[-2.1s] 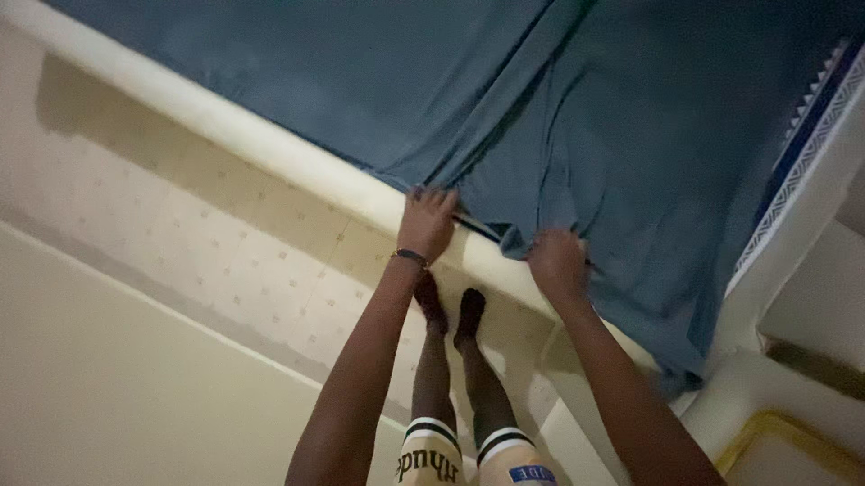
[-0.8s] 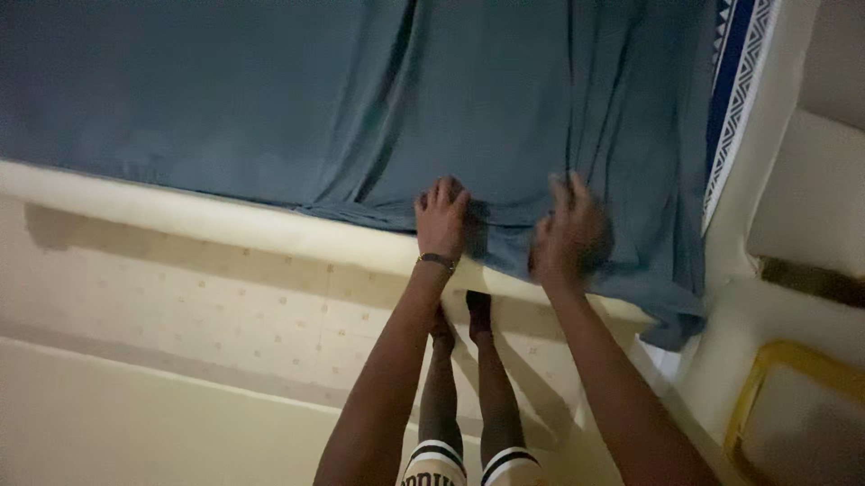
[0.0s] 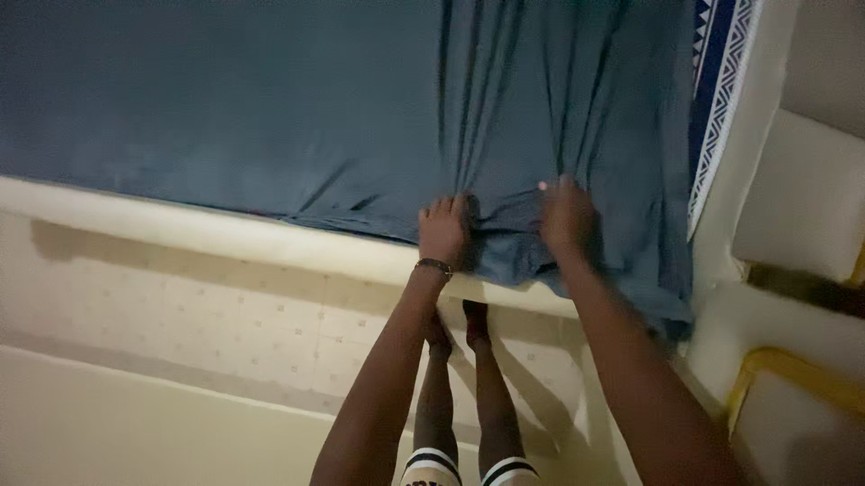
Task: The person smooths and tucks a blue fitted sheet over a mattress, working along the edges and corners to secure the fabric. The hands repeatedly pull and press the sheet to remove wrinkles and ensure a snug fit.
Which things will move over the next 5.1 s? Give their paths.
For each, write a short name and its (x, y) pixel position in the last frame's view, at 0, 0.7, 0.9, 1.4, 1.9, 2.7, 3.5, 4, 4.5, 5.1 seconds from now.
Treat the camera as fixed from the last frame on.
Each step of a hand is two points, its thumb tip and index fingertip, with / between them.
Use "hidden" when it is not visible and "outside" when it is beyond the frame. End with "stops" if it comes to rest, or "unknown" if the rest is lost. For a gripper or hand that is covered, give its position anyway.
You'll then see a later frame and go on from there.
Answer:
blue bed sheet: (383, 115) (379, 114) (371, 117) (334, 116) (330, 126) (337, 133) (347, 135) (340, 134) (327, 138) (331, 137)
left hand: (460, 216)/(461, 194) (448, 227)/(453, 205) (408, 231)/(405, 204) (320, 215)/(310, 204) (326, 233)/(330, 233) (350, 237)/(348, 228) (376, 229)/(375, 230) (349, 240)/(354, 233) (343, 227)/(347, 227) (305, 210)/(324, 211)
right hand: (546, 184)/(561, 186) (560, 221)/(577, 202) (494, 217)/(490, 201) (377, 229)/(349, 203) (396, 247)/(400, 248) (383, 230)/(398, 232) (381, 240)/(387, 236) (388, 229)/(406, 227) (364, 244)/(370, 238) (348, 221)/(367, 214)

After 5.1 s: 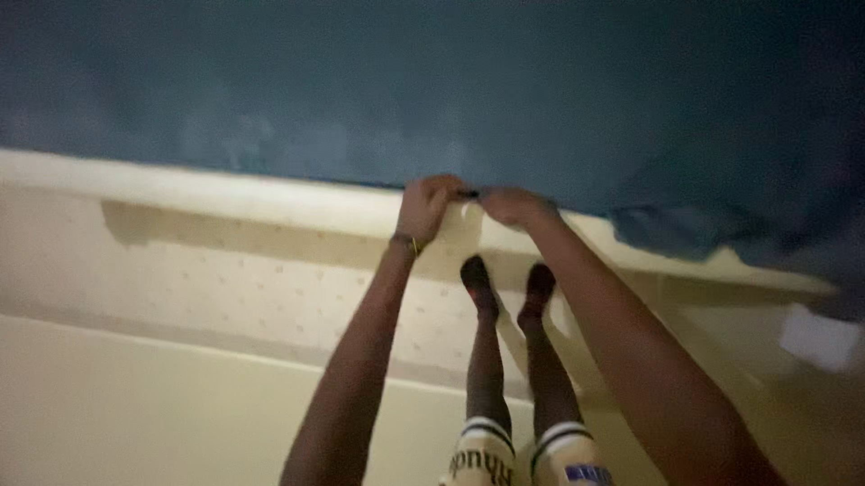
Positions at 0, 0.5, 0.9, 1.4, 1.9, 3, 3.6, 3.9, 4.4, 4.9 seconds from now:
blue bed sheet: (466, 97) (488, 93) (519, 90) (545, 92) (551, 91) (563, 58) (576, 73) (584, 69) (607, 82) (586, 84)
left hand: (452, 182)/(463, 182) (475, 190)/(473, 186) (577, 223)/(579, 204) (625, 219)/(618, 207) (622, 219)/(628, 205) (668, 224)/(669, 197) (703, 236)/(711, 198) (706, 238)/(694, 217) (703, 233)/(699, 213) (704, 245)/(708, 232)
right hand: (479, 191)/(490, 181) (514, 221)/(511, 207) (609, 235)/(609, 220) (709, 241)/(791, 185) (803, 232)/(816, 199) (827, 193)/(823, 201) (764, 209)/(784, 195) outside (809, 231)/(795, 197) (827, 242)/(811, 234)

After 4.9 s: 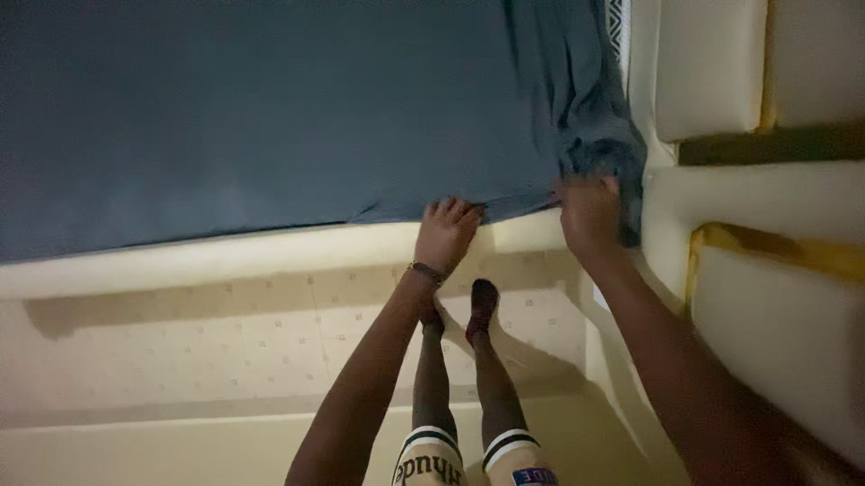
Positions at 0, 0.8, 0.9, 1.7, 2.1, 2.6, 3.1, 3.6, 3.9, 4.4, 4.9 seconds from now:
blue bed sheet: (308, 111) (313, 116) (315, 117) (303, 121) (300, 128) (293, 130) (298, 138) (300, 135) stops
left hand: (475, 222)/(478, 209) (492, 209)/(483, 214) (493, 210)/(487, 208) (418, 230)/(409, 216) (428, 232)/(418, 216) (393, 240)/(393, 219) (399, 210)/(396, 196) (400, 212)/(394, 221) (390, 234)/(388, 218) (393, 239)/(393, 215) (415, 208)/(414, 205)
right hand: (570, 195)/(560, 190) (531, 218)/(539, 220) (526, 212)/(536, 215) (521, 196)/(535, 206) (443, 217)/(440, 211) (442, 209)/(457, 219) (438, 212)/(451, 223) (453, 224)/(466, 225) (444, 206)/(459, 200) (442, 207)/(463, 201) (448, 213)/(466, 231)

